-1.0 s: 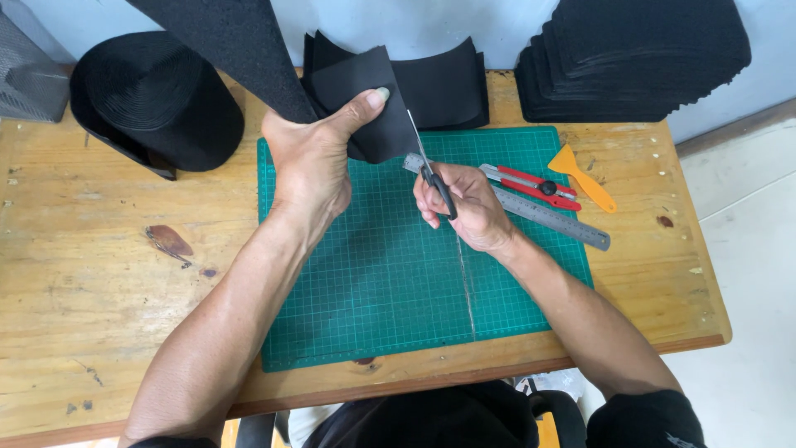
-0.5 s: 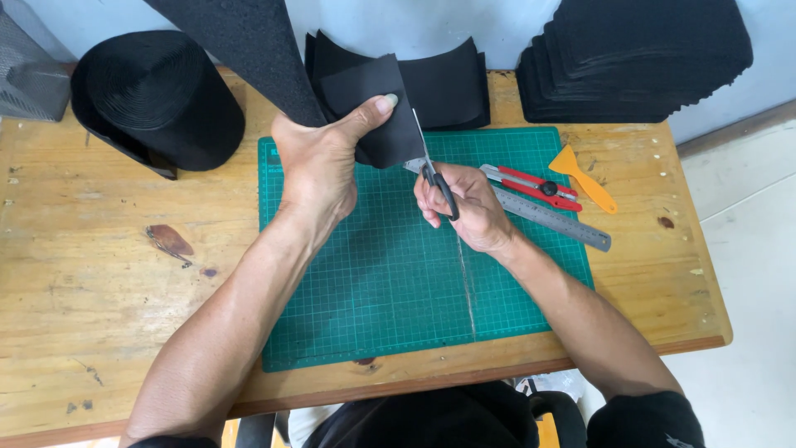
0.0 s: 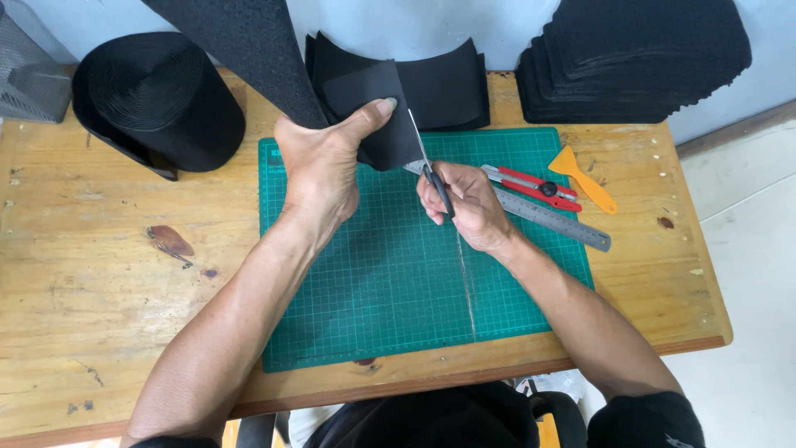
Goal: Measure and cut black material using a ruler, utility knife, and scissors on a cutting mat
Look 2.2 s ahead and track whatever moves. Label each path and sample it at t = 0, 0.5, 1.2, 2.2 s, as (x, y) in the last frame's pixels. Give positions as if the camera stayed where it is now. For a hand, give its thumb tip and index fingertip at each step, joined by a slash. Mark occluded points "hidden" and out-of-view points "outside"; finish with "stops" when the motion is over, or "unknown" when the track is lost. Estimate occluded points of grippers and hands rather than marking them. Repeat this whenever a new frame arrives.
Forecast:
black material sheet: (301, 95) (307, 95) (320, 102) (341, 115)
black-handled scissors: (429, 169) (430, 171) (432, 171) (463, 146)
left hand: (398, 100)/(341, 70) (403, 101)/(340, 72) (416, 107)/(343, 80) (431, 131)/(366, 97)
right hand: (421, 192)/(432, 206) (424, 192)/(431, 209) (421, 191)/(428, 205) (435, 169)/(448, 166)

